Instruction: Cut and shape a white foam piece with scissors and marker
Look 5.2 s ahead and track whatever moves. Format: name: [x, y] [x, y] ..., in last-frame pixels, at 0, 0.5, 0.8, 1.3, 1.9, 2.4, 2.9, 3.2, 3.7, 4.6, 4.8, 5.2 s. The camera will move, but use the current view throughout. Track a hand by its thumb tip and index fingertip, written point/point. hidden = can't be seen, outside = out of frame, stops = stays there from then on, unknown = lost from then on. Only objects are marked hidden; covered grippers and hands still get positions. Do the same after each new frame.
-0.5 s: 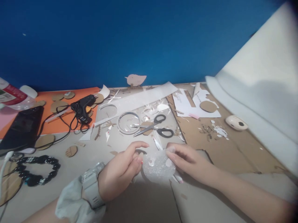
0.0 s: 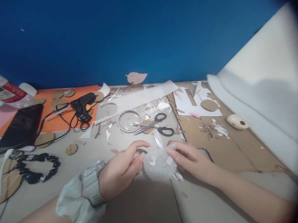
white translucent foam piece: [159, 165] [160, 164] [159, 165] [159, 164] [140, 113] [159, 105] [156, 108] [147, 112] [153, 125] [136, 124] [139, 129] [137, 134]
white marker with pink end: [170, 163] [170, 163] [170, 163] [170, 163] [174, 164] [184, 176] [181, 177] [183, 175] [174, 162] [170, 158] [172, 159] hidden
left hand: [143, 153]/[148, 146] [143, 156]/[149, 148] [144, 154]/[149, 147] [146, 156]/[152, 150] [137, 123]/[140, 135] [157, 115]/[158, 125] [152, 120]/[154, 126] [145, 126]/[148, 130] [152, 137]/[155, 142] [144, 126]/[141, 135] [152, 131]/[149, 144] [150, 136]/[148, 156]
right hand: [166, 150]/[174, 161] [167, 149]/[174, 160] [167, 149]/[173, 161] [166, 150]/[173, 161] [168, 141]/[169, 153] [160, 127]/[152, 129] [155, 130]/[151, 135] [160, 137]/[158, 141] [164, 130]/[164, 136] [159, 134]/[161, 146] [156, 135]/[157, 146] [159, 141]/[161, 153]

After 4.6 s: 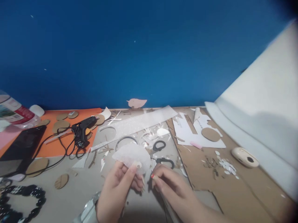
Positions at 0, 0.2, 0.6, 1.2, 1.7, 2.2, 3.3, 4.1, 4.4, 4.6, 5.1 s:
white translucent foam piece: [132, 157] [134, 165] [133, 169] [133, 170] [134, 171] [134, 171] [133, 171] stops
white marker with pink end: [168, 209] [170, 210] hidden hidden hidden hidden hidden [178, 216] stops
left hand: [140, 163]/[137, 171] [148, 170]/[145, 185] [146, 175]/[143, 201] [147, 176]/[145, 208] [147, 176]/[144, 205] [147, 179]/[143, 201] [148, 178]/[143, 206] [147, 176]/[142, 211] [147, 176]/[145, 206] [147, 178]/[145, 210] [146, 179]/[143, 207]
right hand: [156, 174]/[158, 188] [153, 175]/[153, 189] [156, 183]/[158, 200] [157, 186]/[161, 203] [156, 186]/[160, 207] [155, 188]/[160, 209] [156, 186]/[162, 206] [157, 182]/[162, 201] [157, 184]/[157, 200] [156, 185]/[158, 200] [154, 187]/[158, 204]

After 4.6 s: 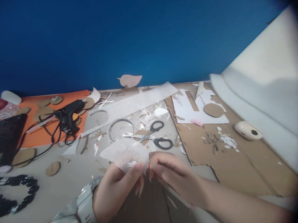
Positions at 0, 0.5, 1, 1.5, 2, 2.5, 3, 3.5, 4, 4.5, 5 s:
white marker with pink end: [175, 193] [174, 193] [173, 193] [173, 193] [173, 192] [172, 192] [171, 192] [167, 190] [171, 193] stops
right hand: [153, 165]/[155, 180] [151, 167]/[155, 182] [152, 167]/[156, 183] [152, 165]/[156, 182] [151, 162]/[155, 178] [150, 165]/[154, 182] [150, 163]/[157, 181] [152, 158]/[157, 172] [151, 168]/[157, 183] [150, 167]/[156, 182] [150, 165]/[156, 182]

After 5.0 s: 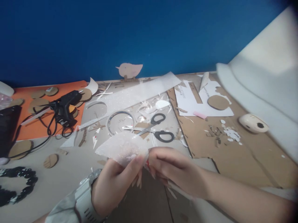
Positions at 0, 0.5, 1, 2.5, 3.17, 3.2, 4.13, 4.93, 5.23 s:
white translucent foam piece: [123, 147] [123, 148] [123, 148] [124, 152] stops
left hand: [141, 153]/[138, 177] [142, 153]/[138, 180] [142, 154]/[137, 182] [145, 157]/[139, 184] [143, 156]/[139, 186] [143, 156]/[139, 186] unknown
right hand: [150, 158]/[157, 174] [150, 157]/[157, 174] [151, 157]/[156, 174] [155, 157]/[160, 175] [154, 153]/[158, 171] [153, 153]/[158, 170] [152, 151]/[161, 169] [148, 156]/[157, 172] [149, 156]/[157, 174]

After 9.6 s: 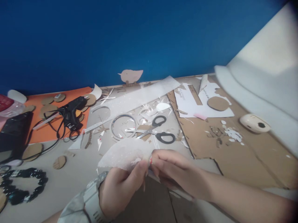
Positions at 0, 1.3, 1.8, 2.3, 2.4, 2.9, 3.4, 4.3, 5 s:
white translucent foam piece: [126, 154] [125, 154] [124, 148] [126, 151] stops
white marker with pink end: [169, 189] [173, 193] [172, 195] [170, 187] [170, 187] [174, 186] stops
left hand: [144, 159]/[140, 192] [142, 159]/[137, 183] [142, 151]/[137, 179] [143, 155]/[136, 181] [143, 155]/[138, 180] [144, 156]/[140, 187] [146, 156]/[140, 183] stops
right hand: [150, 158]/[160, 176] [149, 157]/[156, 171] [154, 153]/[160, 171] [153, 158]/[164, 175] [152, 158]/[165, 176] [152, 154]/[165, 172] [153, 156]/[166, 174] [155, 157]/[165, 178] [156, 158]/[167, 175]

